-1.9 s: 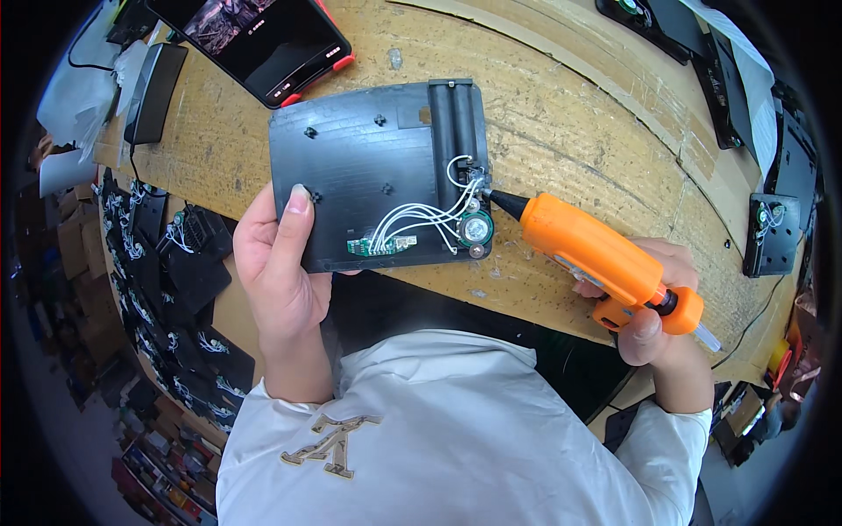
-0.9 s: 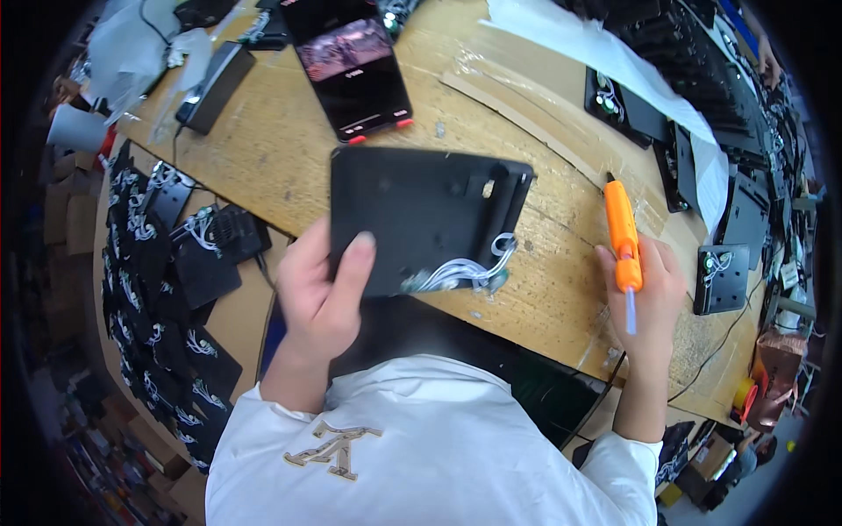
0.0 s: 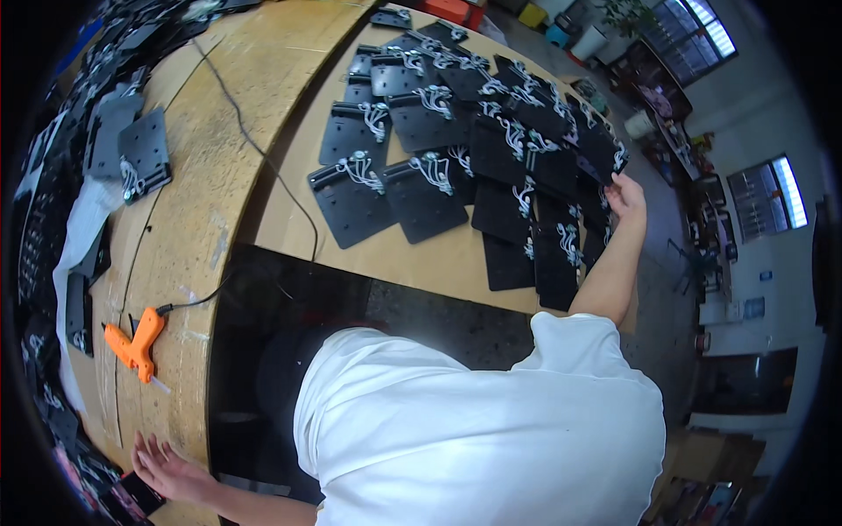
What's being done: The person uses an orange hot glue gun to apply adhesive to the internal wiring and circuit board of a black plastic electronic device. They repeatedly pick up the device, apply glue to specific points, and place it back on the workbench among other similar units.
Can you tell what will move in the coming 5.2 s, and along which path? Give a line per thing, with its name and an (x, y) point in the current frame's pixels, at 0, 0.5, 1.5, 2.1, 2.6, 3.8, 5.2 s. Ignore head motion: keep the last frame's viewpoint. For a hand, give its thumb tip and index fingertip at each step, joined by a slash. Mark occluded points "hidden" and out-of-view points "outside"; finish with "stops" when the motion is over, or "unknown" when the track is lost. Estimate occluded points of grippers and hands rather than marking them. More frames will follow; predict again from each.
orange hot glue gun: (133, 346) (133, 346) (133, 346) (81, 306) (134, 396) (162, 407) (124, 385)
black plastic panel with wiring: (145, 155) (145, 155) (206, 369) (164, 410) (166, 437) (169, 447) (165, 459)
left hand: (142, 456)/(135, 445) (168, 463)/(167, 462) (185, 477)/(167, 479) (168, 458)/(163, 459) (159, 471)/(157, 468) (159, 472)/(151, 469) (162, 475)/(151, 472)
right hand: (611, 172)/(613, 173) (347, 54)/(353, 41) (110, 385)/(124, 372) (101, 313)/(114, 307) (132, 398)/(155, 384) (183, 423)/(170, 389) (114, 370)/(141, 376)

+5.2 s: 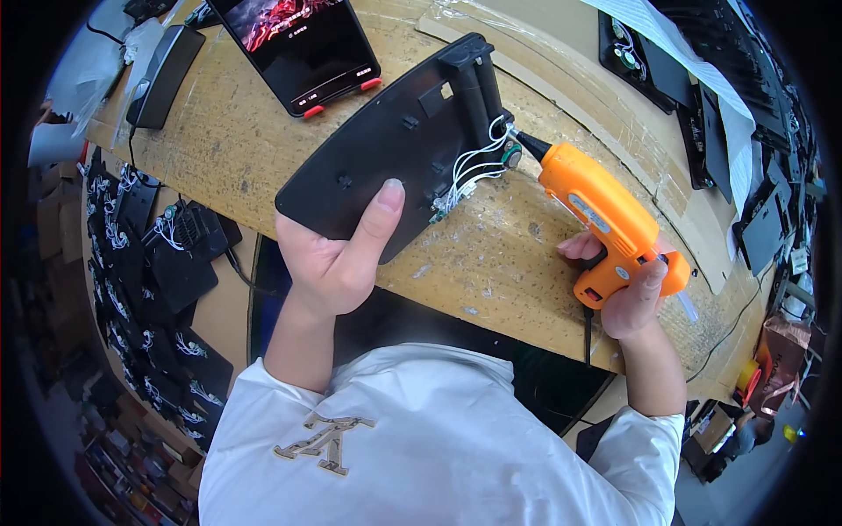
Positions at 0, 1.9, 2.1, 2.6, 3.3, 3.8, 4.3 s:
left hand: (393, 189)/(396, 148) (389, 193)/(391, 158) (387, 190)/(388, 159) (385, 187)/(386, 155) (364, 184)/(359, 139) (338, 200)/(323, 133) (337, 196)/(324, 129)
right hand: (658, 266)/(583, 216) (655, 265)/(583, 218) (653, 260)/(582, 218) (648, 259)/(584, 222) (659, 253)/(587, 226) (676, 268)/(586, 228) (666, 269)/(580, 234)

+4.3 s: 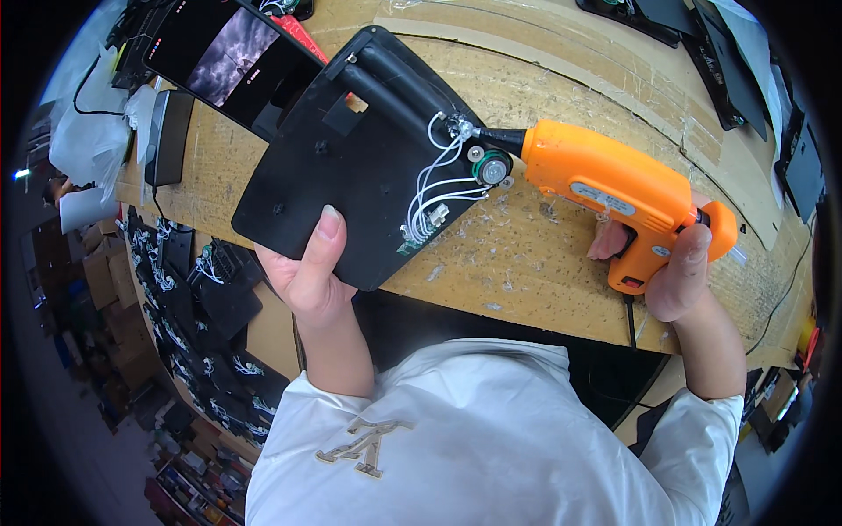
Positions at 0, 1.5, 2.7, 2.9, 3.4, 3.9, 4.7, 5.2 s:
orange hot glue gun: (616, 183) (657, 127) (609, 162) (623, 162) (581, 253) (577, 278) (570, 255) (604, 218)
black plastic panel with wiring: (362, 160) (173, 373) hidden hidden hidden hidden hidden hidden
black plastic panel with wiring: hidden hidden (794, 159) hidden (390, 183) (386, 193) (369, 191) (363, 204)
left hand: (330, 218)/(304, 159) (163, 372)/(162, 374) unknown
right hand: (694, 240)/(598, 208) (685, 143)/(641, 128) (604, 208)/(594, 183) (601, 193)/(587, 161) (600, 337)/(596, 272) (570, 387)/(593, 293) (596, 319)/(609, 278) (662, 281)/(596, 247)

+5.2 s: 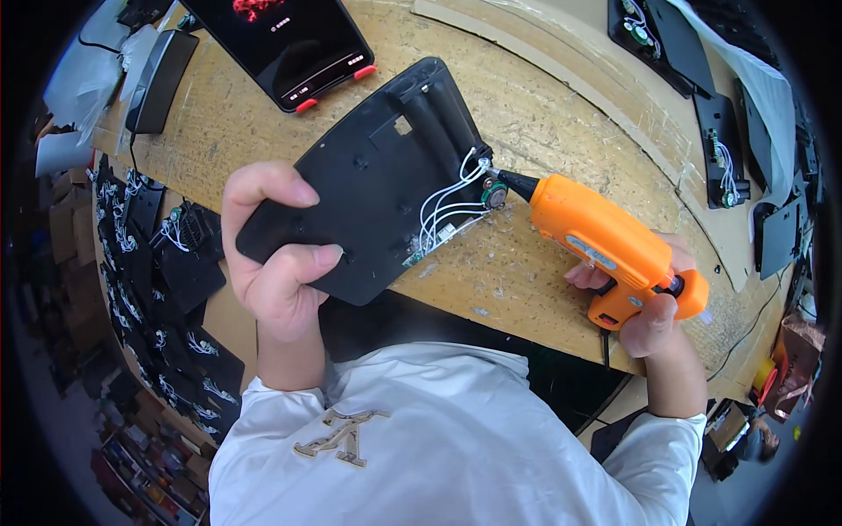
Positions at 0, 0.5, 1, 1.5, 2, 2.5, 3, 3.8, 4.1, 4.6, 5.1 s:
orange hot glue gun: (608, 239) (602, 236) (595, 232) (583, 231) (582, 231) (589, 218) (648, 226) (598, 265) (586, 271) (582, 273) (636, 194)
black plastic panel with wiring: (371, 184) (375, 178) (377, 174) (377, 197) (374, 199) (370, 197) (372, 230) (446, 264) (455, 263) (437, 238) (116, 349)
left hand: (319, 257)/(296, 185) (318, 255)/(283, 186) (313, 248)/(276, 185) (314, 225)/(306, 140) (315, 228)/(307, 140) (316, 231)/(309, 147) (367, 298)/(332, 181) (447, 344)/(435, 275) (454, 340)/(444, 277) (431, 324)/(421, 277) (122, 370)/(116, 373)
right hand: (658, 304)/(591, 265) (649, 335)/(594, 269) (625, 347)/(600, 273) (608, 339)/(590, 262) (604, 329)/(588, 263) (632, 289)/(585, 255) (733, 277)/(627, 264) (563, 358)/(609, 301) (552, 360)/(605, 307) (567, 363)/(603, 295) (659, 219)/(628, 196)

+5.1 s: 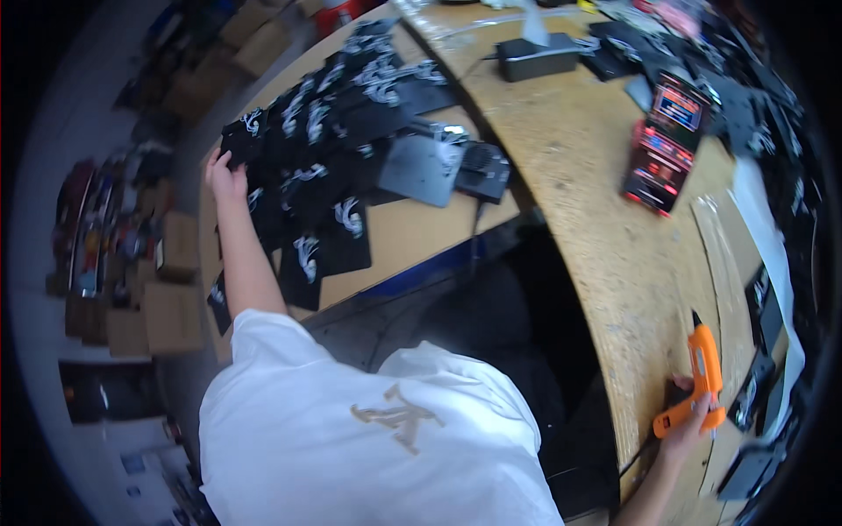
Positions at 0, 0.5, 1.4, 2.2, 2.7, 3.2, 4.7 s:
orange hot glue gun: (701, 375) (699, 370) (689, 360) (661, 389) (663, 391) (662, 396) (698, 382)
black plastic panel with wiring: hidden hidden (785, 312) (677, 285) (673, 294) (673, 288) (654, 280)
left hand: (227, 155)/(219, 150) (231, 135)/(211, 129) (771, 325)/(791, 322) (653, 315)/(672, 251) (648, 321)/(679, 246) (652, 308)/(676, 231) (618, 305)/(653, 221)
right hand: (704, 394)/(695, 375) (693, 382)/(687, 372) (674, 380)/(671, 381) (639, 426)/(658, 403) (635, 426)/(654, 412) (635, 429)/(653, 419) (712, 414)/(680, 385)

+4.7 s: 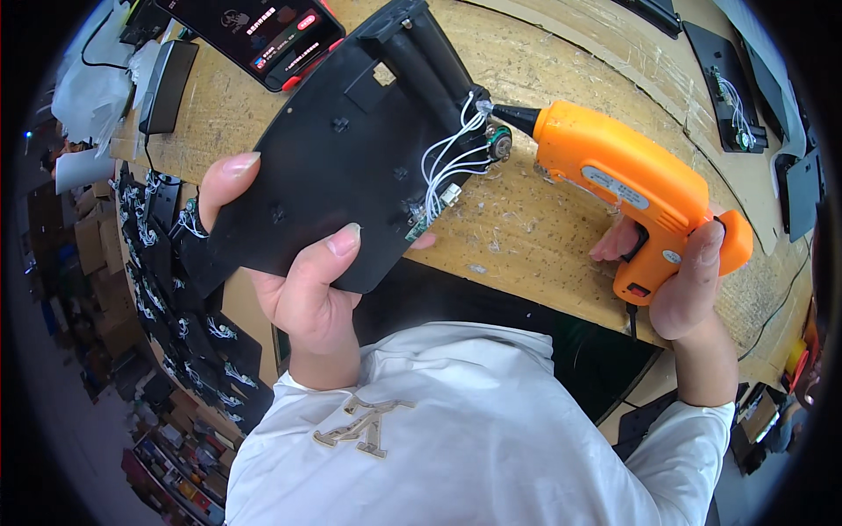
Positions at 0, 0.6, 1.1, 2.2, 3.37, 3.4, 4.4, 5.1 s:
orange hot glue gun: (631, 178) (633, 181) (634, 183) (618, 207) (578, 214) (609, 204) (627, 116) (630, 142)
black plastic panel with wiring: (355, 151) (364, 153) (366, 153) (376, 161) (340, 177) (283, 191) hidden hidden
left hand: (339, 241)/(241, 125) (319, 241)/(246, 114) (313, 235)/(247, 110) (310, 225)/(279, 110) (332, 259)/(235, 197) (276, 269)/(186, 221) (179, 426)/(176, 435) outside
right hand: (699, 223)/(610, 196) (693, 236)/(617, 217) (713, 247)/(610, 204) (641, 286)/(617, 244) (575, 280)/(602, 216) (596, 273)/(612, 211) (643, 142)/(612, 121) (617, 186)/(610, 170)

